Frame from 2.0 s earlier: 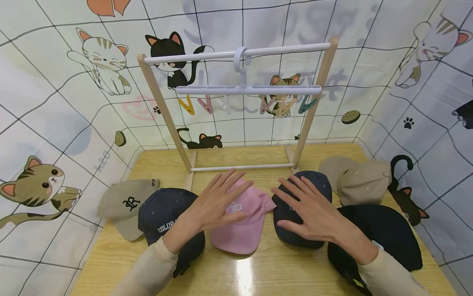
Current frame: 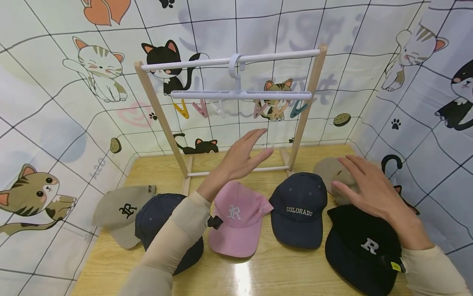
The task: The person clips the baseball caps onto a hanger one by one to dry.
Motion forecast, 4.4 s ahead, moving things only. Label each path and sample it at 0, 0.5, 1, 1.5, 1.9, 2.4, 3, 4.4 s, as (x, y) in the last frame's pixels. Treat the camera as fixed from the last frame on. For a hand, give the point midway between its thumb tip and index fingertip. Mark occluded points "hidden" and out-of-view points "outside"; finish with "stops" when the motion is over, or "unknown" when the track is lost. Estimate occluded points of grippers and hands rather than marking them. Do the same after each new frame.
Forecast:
beige baseball cap: (336, 176) (336, 176) (336, 176) (336, 176) (355, 179) (352, 179) (352, 176) (368, 159)
left hand: (273, 139) (291, 131) (296, 125) (304, 116) (307, 109) (311, 105) (313, 108) (304, 116)
right hand: (339, 171) (358, 166) (376, 165) (383, 172) (382, 175) (381, 173) (373, 174) (385, 141)

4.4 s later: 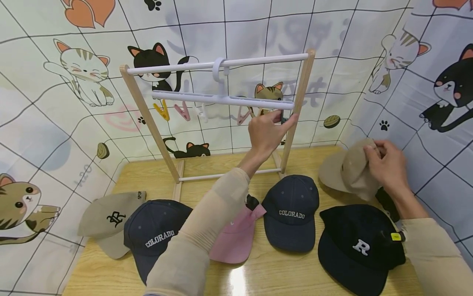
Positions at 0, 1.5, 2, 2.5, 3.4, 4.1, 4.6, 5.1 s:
beige baseball cap: (353, 170) (329, 162) (309, 165) (291, 169) (273, 170) (275, 167) (274, 164) (274, 162)
lavender hanger with colored clips: (222, 99) (216, 99) (213, 100) stops
left hand: (294, 119) (285, 123) (282, 123) (281, 121) (278, 118) (276, 117) stops
right hand: (373, 143) (344, 132) (322, 138) (300, 142) (278, 140) (280, 135) stops

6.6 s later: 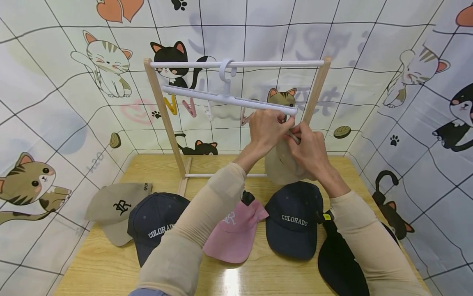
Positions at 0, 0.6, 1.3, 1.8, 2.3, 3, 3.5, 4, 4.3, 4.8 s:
beige baseball cap: (285, 164) (285, 164) (286, 164) (286, 164) (284, 162) (278, 164) (275, 166) (271, 167) stops
lavender hanger with colored clips: (228, 99) (229, 100) (228, 100) (228, 100) (228, 100) (224, 99) (223, 97) (221, 95) (220, 95) (217, 93)
left hand: (289, 122) (290, 122) (291, 122) (289, 121) (288, 123) (282, 127) (283, 129) (279, 129) (276, 128) (272, 132)
right hand: (292, 134) (293, 133) (293, 133) (293, 132) (292, 132) (286, 136) (287, 139) (286, 144) (286, 147) (286, 151)

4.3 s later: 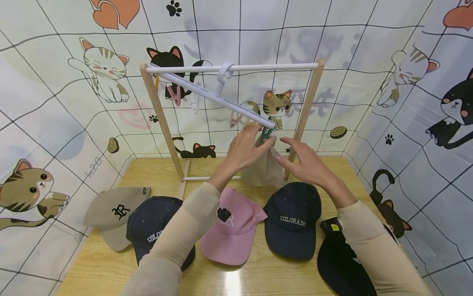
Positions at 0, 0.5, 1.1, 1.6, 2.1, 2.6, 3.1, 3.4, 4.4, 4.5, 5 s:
left hand: (272, 130) (268, 133) (263, 144) (260, 156) (262, 170) (266, 178) (275, 185) (280, 189) (293, 201) stops
right hand: (282, 148) (282, 152) (284, 159) (289, 166) (296, 170) (305, 177) (314, 180) (323, 183) (350, 201) (353, 204) (361, 212)

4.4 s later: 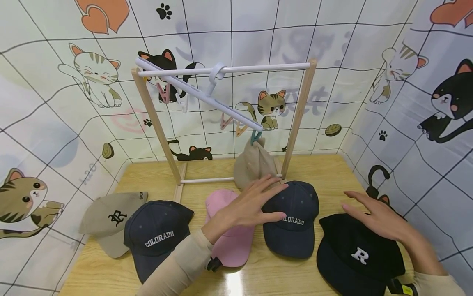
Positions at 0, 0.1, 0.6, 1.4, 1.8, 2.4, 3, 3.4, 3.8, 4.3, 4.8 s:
black baseball cap with white R: (358, 253) (358, 253) (358, 253) (358, 253) (363, 251) (362, 248) (366, 243) (372, 237) hidden hidden (357, 208)
left hand: (290, 200) (290, 201) (289, 202) (285, 200) (279, 191) (261, 166) (244, 150) (237, 143) (231, 137) (242, 132) (249, 128)
right hand: (346, 198) (349, 201) (357, 209) (364, 216) (366, 217) (367, 216) (366, 211) (370, 204) (372, 194) (364, 186) (350, 183)

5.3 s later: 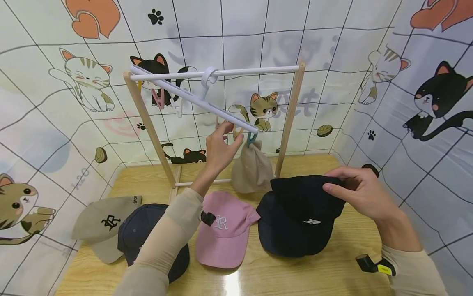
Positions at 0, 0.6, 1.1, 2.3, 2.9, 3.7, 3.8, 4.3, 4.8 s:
black baseball cap with white R: (307, 213) (301, 216) (296, 214) (281, 207) (274, 199) (266, 194) (264, 194) (258, 190) (262, 185)
lavender hanger with colored clips: (199, 101) (199, 102) (200, 102) (203, 102) (208, 104) (213, 105) stops
left hand: (242, 129) (242, 130) (243, 130) (244, 136) (248, 135) (253, 136) (254, 135) (256, 135) (258, 135)
right hand: (327, 185) (322, 188) (316, 186) (296, 178) (285, 172) (269, 167) (266, 166) (259, 161) (256, 155)

